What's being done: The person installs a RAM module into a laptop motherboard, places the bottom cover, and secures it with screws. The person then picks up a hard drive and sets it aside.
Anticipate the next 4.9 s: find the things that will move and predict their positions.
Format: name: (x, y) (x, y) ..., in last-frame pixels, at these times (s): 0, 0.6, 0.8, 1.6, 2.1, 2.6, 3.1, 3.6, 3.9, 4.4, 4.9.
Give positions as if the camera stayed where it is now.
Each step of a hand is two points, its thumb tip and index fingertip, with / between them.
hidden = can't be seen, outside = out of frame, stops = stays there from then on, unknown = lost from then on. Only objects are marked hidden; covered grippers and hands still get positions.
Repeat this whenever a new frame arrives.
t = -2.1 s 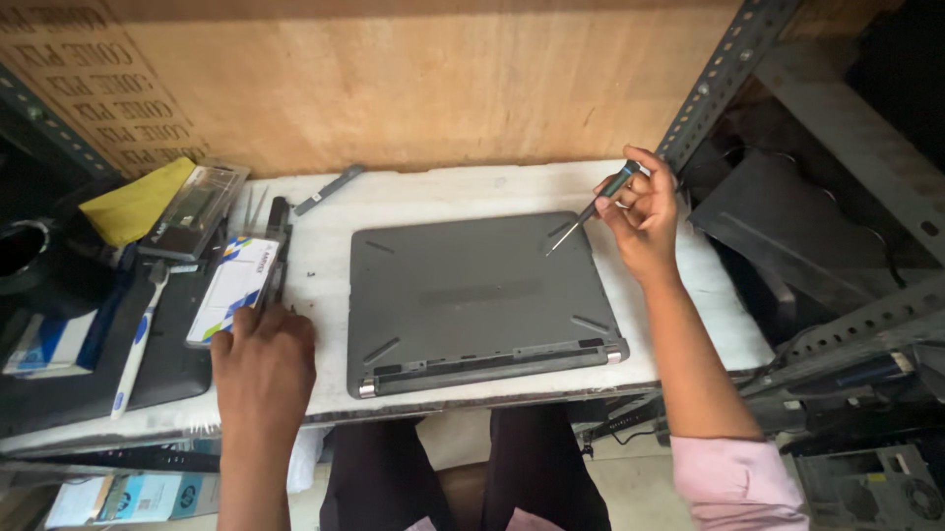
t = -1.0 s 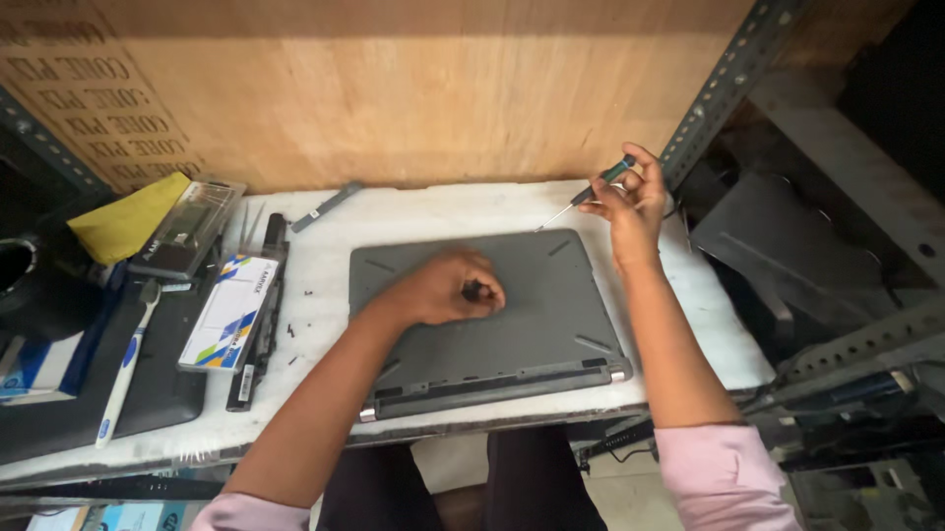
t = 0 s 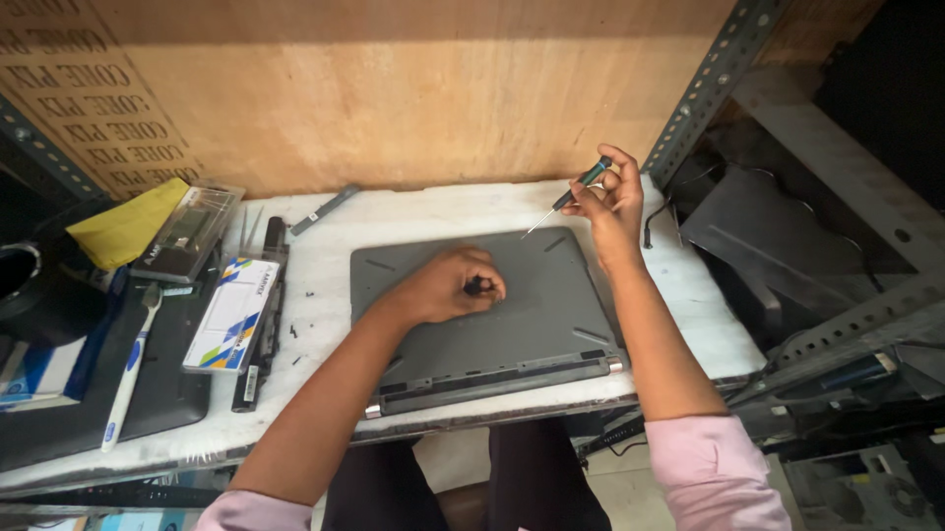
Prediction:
green and black precision screwdriver: (570, 195) (548, 222) (524, 240) (518, 248) (516, 251) stops
left hand: (492, 306)/(500, 297) (484, 292)/(500, 278) (484, 292)/(499, 289) (489, 300)/(503, 297) stops
right hand: (575, 186)/(600, 147) (547, 220)/(564, 162) (523, 244)/(526, 193) (517, 251)/(516, 203) (513, 254)/(512, 206) (512, 255)/(511, 211) (509, 258)/(502, 213) (523, 235)/(504, 217) (521, 242)/(506, 215) (513, 249)/(505, 210) (515, 258)/(503, 216)

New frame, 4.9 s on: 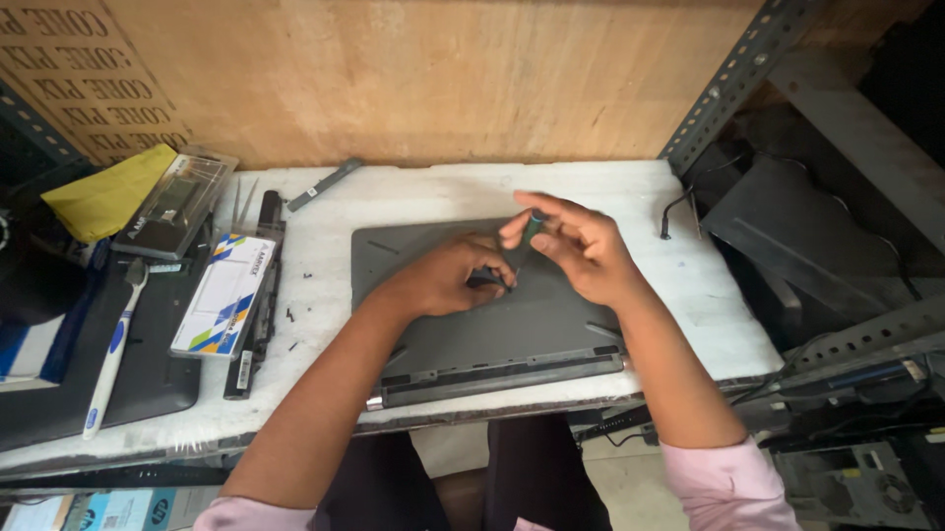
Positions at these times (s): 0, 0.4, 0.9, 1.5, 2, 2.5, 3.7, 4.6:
green and black precision screwdriver: (529, 243) (530, 243) (526, 243) (519, 244) (544, 231) (542, 233) (368, 354) (363, 359)
left hand: (498, 300)/(510, 288) (498, 300)/(506, 290) (495, 298)/(504, 288) (281, 293)/(284, 292) (280, 321)/(277, 328) (353, 395)/(346, 387) (354, 408)/(358, 384) (362, 410)/(364, 386)
right hand: (532, 247)/(521, 202) (534, 238)/(517, 204) (532, 241)/(514, 208) (528, 243)/(518, 205) (548, 216)/(550, 177) (544, 216)/(547, 179) (373, 352)/(358, 303) (361, 360)/(347, 311)

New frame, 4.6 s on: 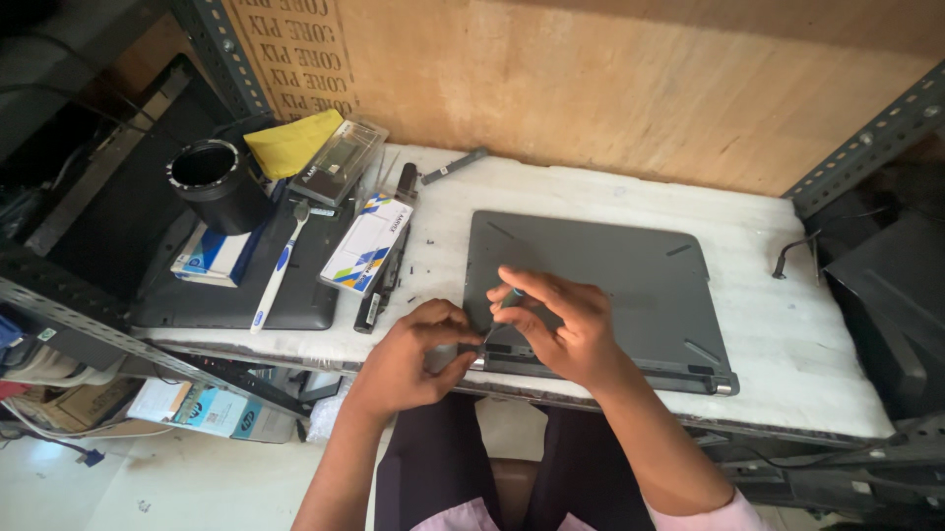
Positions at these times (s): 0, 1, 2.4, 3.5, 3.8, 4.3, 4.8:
green and black precision screwdriver: (501, 313) (484, 311) (485, 319) hidden hidden (825, 319) (827, 321)
left hand: (472, 362)/(478, 342) (459, 320)/(469, 300) (383, 317)/(388, 294) (424, 309)/(414, 300) (479, 320)/(481, 308) (710, 363)/(759, 368) (717, 363)/(766, 369)
right hand: (496, 314)/(499, 267) (482, 325)/(475, 283) (467, 332)/(468, 289) (499, 341)/(472, 311) (546, 338)/(548, 309) (855, 311)/(893, 296) (859, 315)/(895, 301)

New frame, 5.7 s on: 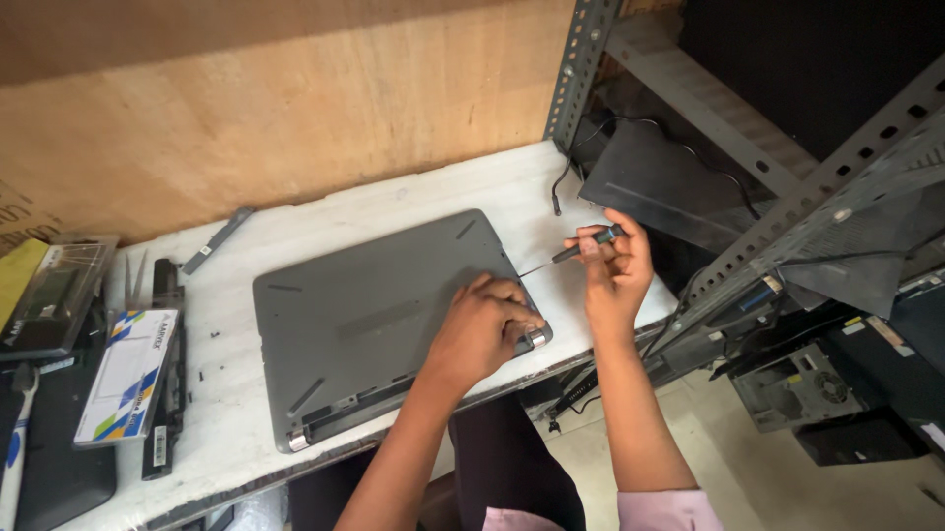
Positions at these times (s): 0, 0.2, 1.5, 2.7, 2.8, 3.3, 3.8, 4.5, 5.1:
green and black precision screwdriver: (573, 251) (572, 251) (575, 251) (563, 289) (562, 290) (558, 290) (549, 280) (552, 292) (553, 293)
left hand: (521, 333)/(543, 323) (520, 331)/(541, 322) (508, 335)/(542, 326) (516, 333)/(531, 321) (517, 333)/(531, 320) (517, 333)/(531, 320) (532, 303)/(536, 281) (541, 313)/(532, 252) (540, 317)/(533, 254)
right hand: (583, 238)/(606, 213) (582, 237)/(605, 212) (587, 239)/(609, 213) (570, 280)/(582, 240) (568, 283)/(579, 240) (563, 278)/(569, 240) (545, 273)/(549, 242) (532, 282)/(540, 252) (538, 291)/(541, 257)

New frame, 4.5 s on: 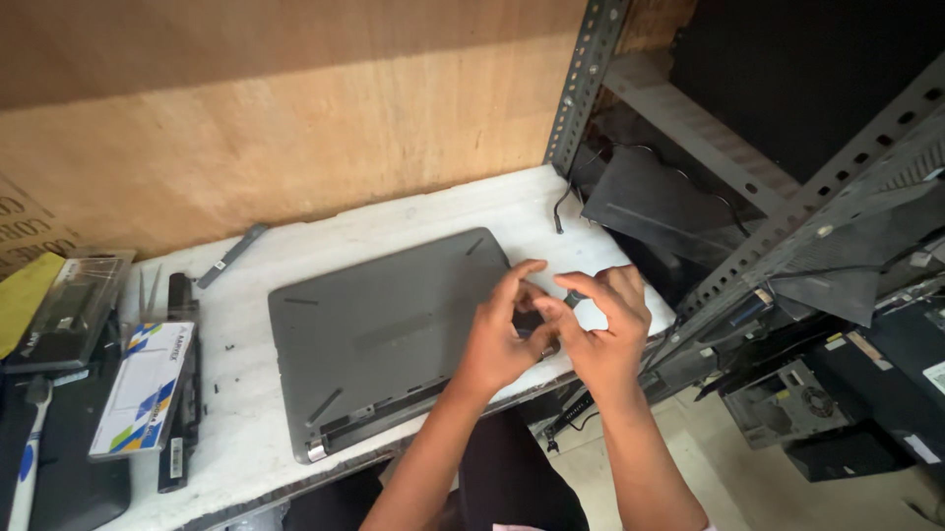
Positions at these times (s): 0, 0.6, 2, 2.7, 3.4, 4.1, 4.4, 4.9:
green and black precision screwdriver: (567, 304) (568, 305) (542, 250) (475, 182) (475, 183) (266, 270) (268, 281) (291, 266)
left hand: (554, 325)/(546, 266) (553, 329)/(547, 268) (202, 421)/(198, 413) (272, 352)/(274, 340) (284, 337)/(289, 327) (252, 350)/(274, 325) (259, 354)/(279, 327) (229, 333)/(247, 297)
right hand: (547, 295)/(555, 266) (554, 303)/(557, 270) (528, 248)/(550, 214) (464, 170)/(479, 135) (469, 169)/(484, 130) (265, 278)/(236, 228) (272, 283)/(240, 237) (283, 261)/(271, 207)

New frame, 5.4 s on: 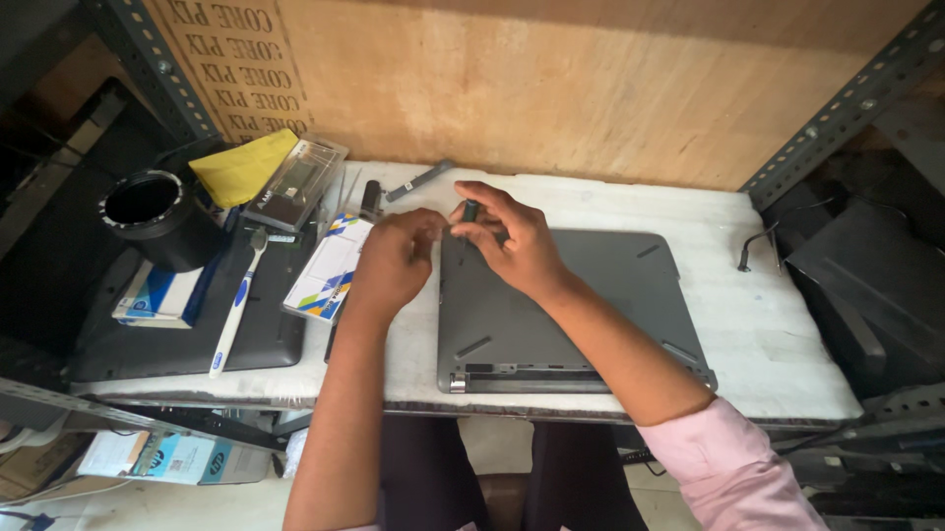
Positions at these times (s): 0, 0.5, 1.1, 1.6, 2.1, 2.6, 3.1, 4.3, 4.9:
green and black precision screwdriver: (467, 224) (462, 235) (463, 234) (466, 216) (471, 220) (463, 213) (455, 219) (762, 174) (779, 178)
left hand: (421, 241)/(440, 223) (453, 265)/(457, 248) (443, 267)/(458, 250) (463, 242)/(458, 223) (467, 243)/(462, 206) (379, 223)/(393, 209) (359, 313)/(361, 298) (646, 262)/(656, 263) (662, 267)/(659, 274)
right hand: (464, 228)/(460, 185) (459, 240)/(448, 203) (457, 237)/(453, 199) (467, 217)/(468, 165) (458, 222)/(455, 180) (462, 218)/(451, 167) (452, 226)/(443, 183) (767, 172)/(823, 140) (786, 172)/(844, 143)

